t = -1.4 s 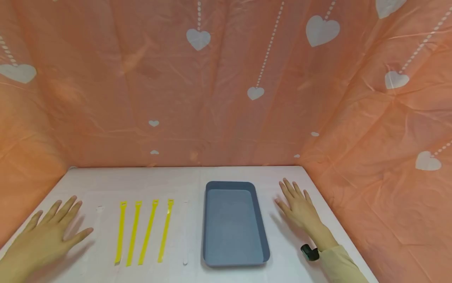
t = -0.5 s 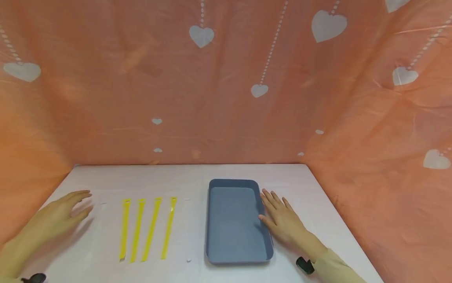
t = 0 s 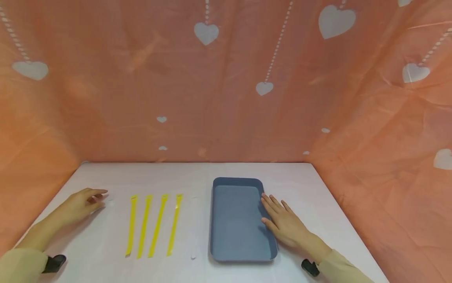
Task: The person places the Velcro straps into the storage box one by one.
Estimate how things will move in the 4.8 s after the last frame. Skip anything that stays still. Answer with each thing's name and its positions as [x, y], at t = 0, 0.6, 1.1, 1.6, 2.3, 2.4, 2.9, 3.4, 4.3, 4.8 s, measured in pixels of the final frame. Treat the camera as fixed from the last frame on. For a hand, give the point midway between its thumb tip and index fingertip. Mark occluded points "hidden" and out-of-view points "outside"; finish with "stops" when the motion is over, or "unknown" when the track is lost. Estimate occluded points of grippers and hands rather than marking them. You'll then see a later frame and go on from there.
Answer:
white Velcro strap: [107, 228] [107, 228] [106, 228] [106, 228] [104, 229] [104, 229] [104, 230] [108, 221] [162, 197] [202, 196]
left hand: [102, 200] [108, 202] [108, 201] [108, 200] [106, 200] [106, 201] [110, 196] [115, 188] [165, 166] [203, 167]

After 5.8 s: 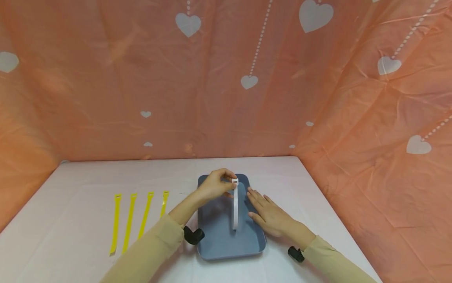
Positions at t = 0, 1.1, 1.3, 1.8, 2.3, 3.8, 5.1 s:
white Velcro strap: [236, 205] [243, 215] [244, 215] stops
left hand: [235, 182] [235, 187] [236, 188] [239, 190] [239, 190] [180, 175] [118, 196]

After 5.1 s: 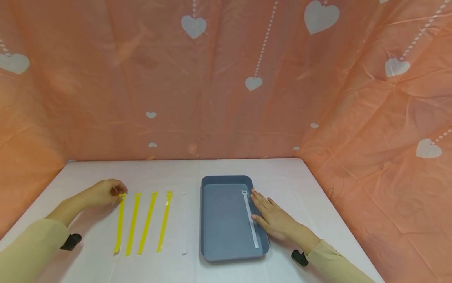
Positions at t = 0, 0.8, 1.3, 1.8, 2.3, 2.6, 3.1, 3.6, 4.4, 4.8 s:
yellow Velcro strap: [120, 224] [122, 224] [123, 222] [117, 216] [108, 208] [118, 205] [150, 197] [177, 195] [215, 206] [229, 209]
left hand: [120, 197] [120, 199] [116, 197] [110, 187] [111, 175] [120, 169] [146, 162] [176, 163] [217, 174] [230, 178]

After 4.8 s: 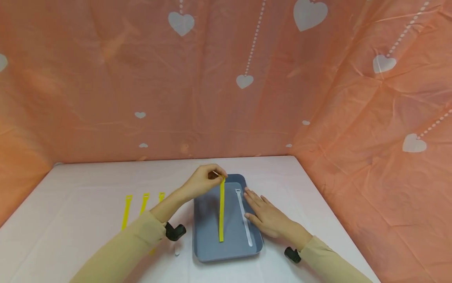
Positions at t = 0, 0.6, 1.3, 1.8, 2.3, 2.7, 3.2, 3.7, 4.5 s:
yellow Velcro strap: [222, 210] [229, 214] [231, 217] stops
left hand: [223, 179] [229, 183] [229, 189] [231, 192] [231, 192] [231, 191] [233, 186] [217, 178] [178, 191]

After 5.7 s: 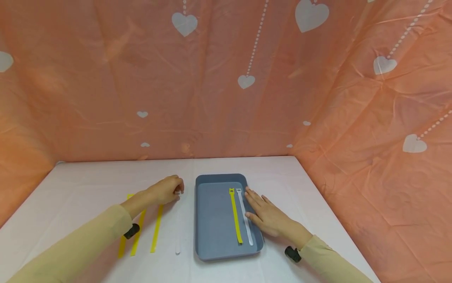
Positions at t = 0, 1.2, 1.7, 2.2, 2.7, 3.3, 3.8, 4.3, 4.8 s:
white Velcro strap: [179, 223] [177, 221] [179, 217] [186, 210] [196, 199] [217, 206] [223, 216] [226, 221] [227, 219]
left hand: [178, 196] [179, 189] [183, 186] [186, 178] [196, 166] [217, 174] [224, 182] [226, 188] [226, 190]

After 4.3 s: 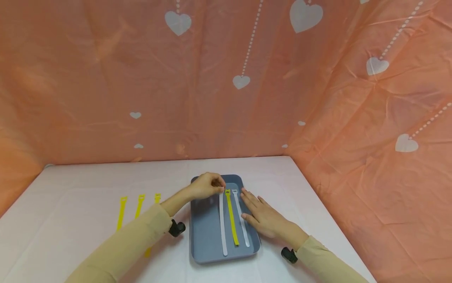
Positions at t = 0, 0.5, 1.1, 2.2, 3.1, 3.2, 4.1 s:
left hand: [221, 189] [221, 191] [222, 192] [221, 191] [201, 175] [197, 175] [159, 188]

